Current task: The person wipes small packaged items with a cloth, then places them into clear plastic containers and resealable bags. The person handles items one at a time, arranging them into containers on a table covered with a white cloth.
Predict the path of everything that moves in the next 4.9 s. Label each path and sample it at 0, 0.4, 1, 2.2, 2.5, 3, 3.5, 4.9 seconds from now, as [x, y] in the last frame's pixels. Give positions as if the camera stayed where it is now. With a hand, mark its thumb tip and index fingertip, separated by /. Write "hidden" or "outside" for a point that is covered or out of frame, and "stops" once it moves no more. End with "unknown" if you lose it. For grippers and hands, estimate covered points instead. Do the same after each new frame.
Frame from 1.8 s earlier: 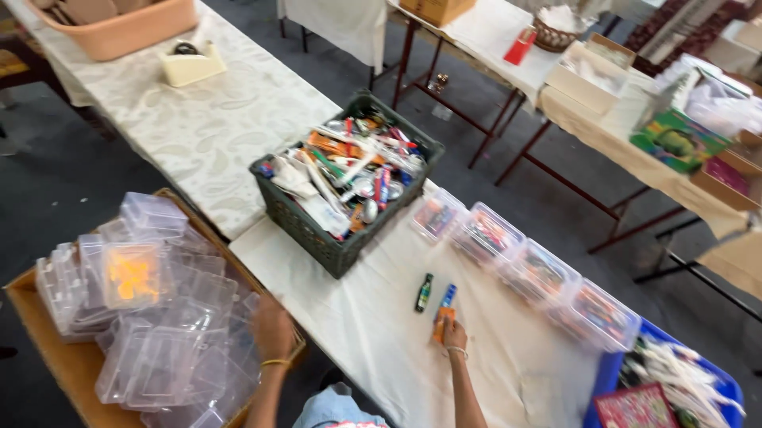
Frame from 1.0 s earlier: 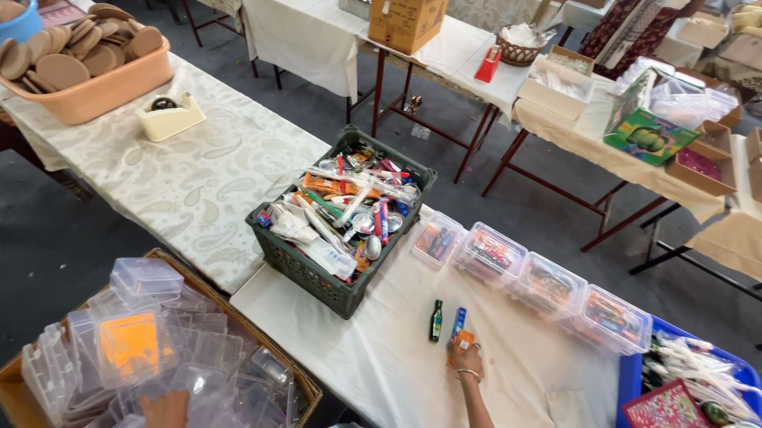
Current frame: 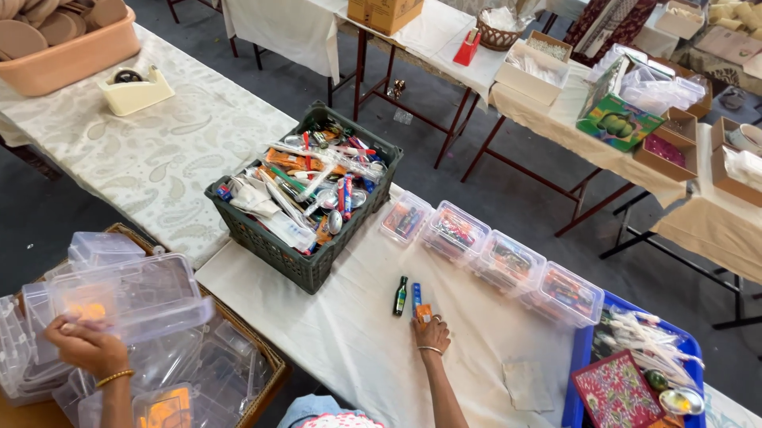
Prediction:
clear hinged plastic box: [125, 300] [326, 321] [379, 307] [379, 268] stops
small clear resealable bag: [526, 384] [526, 384] [526, 384] [526, 384] [526, 384] [509, 354] [482, 316] [476, 328]
left hand: [65, 323]/[81, 319] [319, 267]/[326, 272] [319, 286]/[355, 280] [371, 297]/[341, 288] [409, 309]/[391, 291] [505, 340]/[505, 346] [480, 306]/[465, 283] [473, 322]/[468, 325]
right hand: [411, 319]/[435, 317] [406, 308]/[369, 321] [412, 310]/[410, 309] [501, 422]/[524, 420] [525, 418]/[524, 424] [537, 358]/[535, 348] [507, 336]/[508, 330] [493, 334]/[492, 341]

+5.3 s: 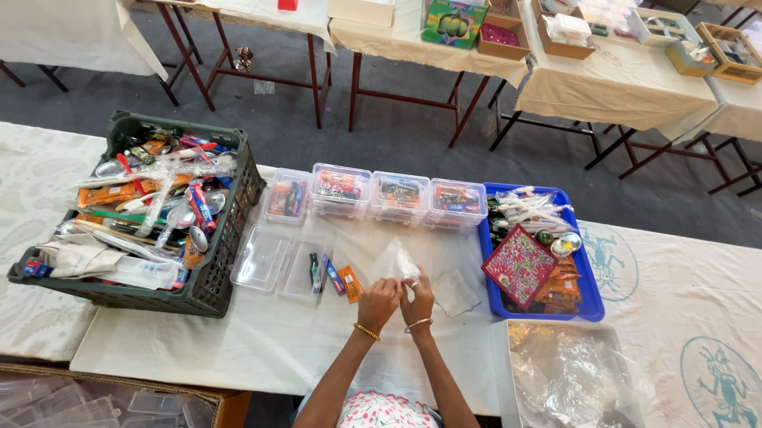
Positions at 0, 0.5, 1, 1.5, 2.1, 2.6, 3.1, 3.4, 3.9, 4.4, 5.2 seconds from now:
small clear resealable bag: [396, 265] [385, 255] [351, 268] [314, 254] [343, 247] [363, 242] [380, 246] [385, 249] [344, 249] [354, 242] [385, 233]
small blue toothpaste pack: [335, 277] [335, 277] hidden hidden [401, 267] [385, 271] [374, 262] [370, 256] [334, 260] [343, 253] [376, 243]
orange sachet: [350, 284] [350, 284] [350, 284] [350, 284] [350, 284] [350, 284] [350, 284] [350, 284] [355, 292] [396, 287] [422, 262]
left hand: [398, 282]/[393, 285] [373, 273]/[375, 261] [356, 271]/[364, 253] [291, 245]/[310, 234] [322, 236]/[347, 229] [352, 240]/[378, 231] [390, 258]/[394, 254] [384, 263]/[389, 261] [338, 257]/[347, 256] [349, 249]/[352, 247] [383, 247]/[383, 239]
right hand: [403, 285]/[404, 279] [386, 271]/[397, 256] [367, 296]/[368, 279] [337, 285]/[344, 276] [412, 284]/[420, 272] [394, 289]/[404, 276] [383, 288]/[395, 272] [379, 287]/[389, 277] [350, 311]/[353, 290] [405, 285]/[402, 286] [426, 271]/[437, 261]

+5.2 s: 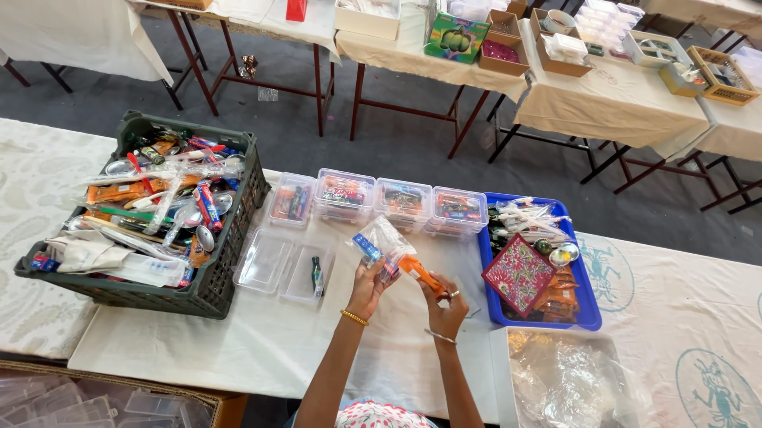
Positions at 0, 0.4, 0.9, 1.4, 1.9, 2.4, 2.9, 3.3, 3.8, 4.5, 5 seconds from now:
small clear resealable bag: [383, 244] [389, 243] [386, 250] [369, 252] [362, 252] [327, 256] [281, 262] [277, 264] [276, 263] [316, 245] [349, 234]
small blue toothpaste pack: [374, 253] [377, 253] [373, 257] [359, 261] [350, 258] [316, 263] [268, 271] [264, 273] [263, 272] [305, 254] [337, 243]
orange sachet: [420, 273] [412, 270] [388, 263] [366, 252] [349, 245] [305, 244] [254, 248] [248, 249] [248, 251] [299, 237] [338, 229]
small dark green bottle: [317, 276] [317, 276] [317, 276] [317, 276] [317, 276] [317, 271] [317, 267] [317, 265] [319, 274] [386, 259] [413, 262]
left hand: [381, 258]/[381, 250] [379, 257]/[386, 251] [386, 265]/[390, 260] [377, 265]/[379, 260] [374, 268]/[374, 261] [341, 267]/[338, 258] [291, 267]/[288, 265] [282, 269]/[281, 265] [281, 269]/[283, 265] [322, 255]/[321, 251] [352, 236]/[352, 231]
right hand: [423, 282]/[434, 273] [424, 286]/[422, 285] [402, 287]/[405, 272] [391, 276]/[401, 257] [383, 274]/[384, 256] [357, 273]/[359, 263] [293, 270]/[297, 261] [326, 259]/[326, 250] [329, 273]/[332, 269] [387, 255]/[392, 254] [416, 262]/[432, 258]

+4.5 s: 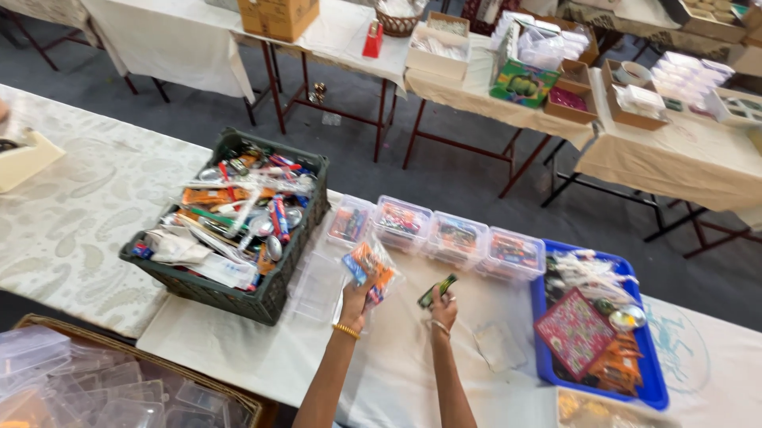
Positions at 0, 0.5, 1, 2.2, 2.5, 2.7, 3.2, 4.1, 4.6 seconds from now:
small clear resealable bag: [370, 266] [405, 261] [419, 267] [409, 271] [407, 271] [412, 269] [410, 269] [416, 277] [421, 278]
small blue toothpaste pack: [358, 273] [393, 269] [408, 280] [401, 283] [399, 286] [403, 282] [400, 283] [408, 291] [409, 291]
orange sachet: [371, 263] [407, 258] [416, 264] [404, 264] [401, 266] [404, 262] [399, 262] [409, 273] [412, 272]
small dark green bottle: [437, 291] [474, 303] [471, 294] [460, 296] [458, 294] [452, 291] [441, 279] [424, 266] [434, 274]
left hand: [375, 277]/[374, 273] [409, 264]/[409, 258] [428, 280]/[424, 261] [419, 273]/[416, 262] [423, 279]/[416, 267] [430, 280]/[422, 267] [425, 279]/[418, 268] [431, 288]/[427, 277] [431, 288]/[426, 275]
right hand: [436, 287]/[440, 286] [473, 301]/[490, 300] [473, 301]/[483, 297] [459, 299]/[469, 298] [457, 297]/[466, 296] [453, 297]/[462, 294] [453, 296]/[452, 280] [446, 293]/[450, 281] [457, 295]/[451, 294]

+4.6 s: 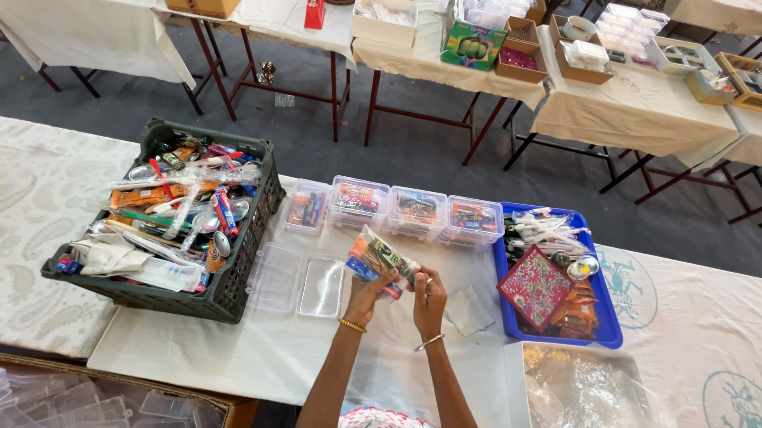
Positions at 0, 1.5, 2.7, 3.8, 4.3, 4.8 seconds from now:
clear hinged plastic box: [298, 283] [300, 283] [396, 294] [390, 291] [387, 298] [392, 310]
small clear resealable bag: [382, 263] [415, 287] [399, 308] [391, 306] [387, 314] [387, 315]
small blue toothpaste pack: [371, 277] [408, 296] [397, 316] [388, 316] hidden hidden
orange sachet: [373, 258] [410, 283] [396, 308] [388, 306] [384, 310] [380, 315]
small dark green bottle: [393, 257] [421, 278] [401, 298] [392, 297] [382, 306] [384, 305]
left hand: [392, 271]/[387, 259] [337, 316]/[337, 295] [383, 332]/[379, 306] [372, 310]/[369, 298] [402, 346]/[400, 317] [381, 340]/[396, 322]
right hand: [418, 274]/[414, 274] [426, 285]/[429, 283] [409, 305]/[420, 300] [405, 309]/[405, 293] [407, 277]/[427, 268] [416, 294]/[420, 284]

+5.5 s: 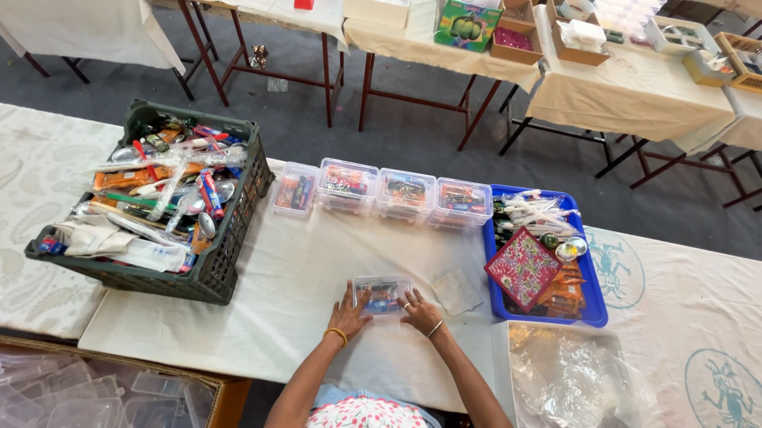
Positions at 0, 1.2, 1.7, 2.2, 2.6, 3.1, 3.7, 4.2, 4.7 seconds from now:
clear hinged plastic box: [382, 295] [376, 287] [298, 239] [292, 181] [299, 181] [292, 185] stops
small clear resealable bag: [382, 297] [376, 290] [298, 242] [292, 183] [299, 183] [291, 187] stops
small blue toothpaste pack: [382, 306] [376, 298] [307, 246] [300, 183] [309, 184] [298, 188] stops
small dark green bottle: [380, 289] [372, 280] [289, 238] [281, 181] [290, 181] [282, 186] stops
crinkled clear plastic bag: hidden hidden hidden hidden hidden hidden [543, 355] [583, 340] [464, 292]
left hand: [371, 314]/[370, 285] [367, 313]/[358, 287] [297, 261]/[303, 265] [303, 196]/[298, 213] [311, 196]/[313, 208] [316, 236]/[320, 239] [378, 304]/[380, 305] [388, 302]/[390, 300] [456, 304]/[460, 298]
right hand: [400, 322]/[397, 297] [388, 309]/[398, 288] [347, 265]/[364, 235] [362, 299]/[367, 287] [366, 300]/[369, 293] [444, 314]/[448, 305] [519, 359]/[536, 351] [568, 328]/[578, 335] [478, 314]/[474, 309]

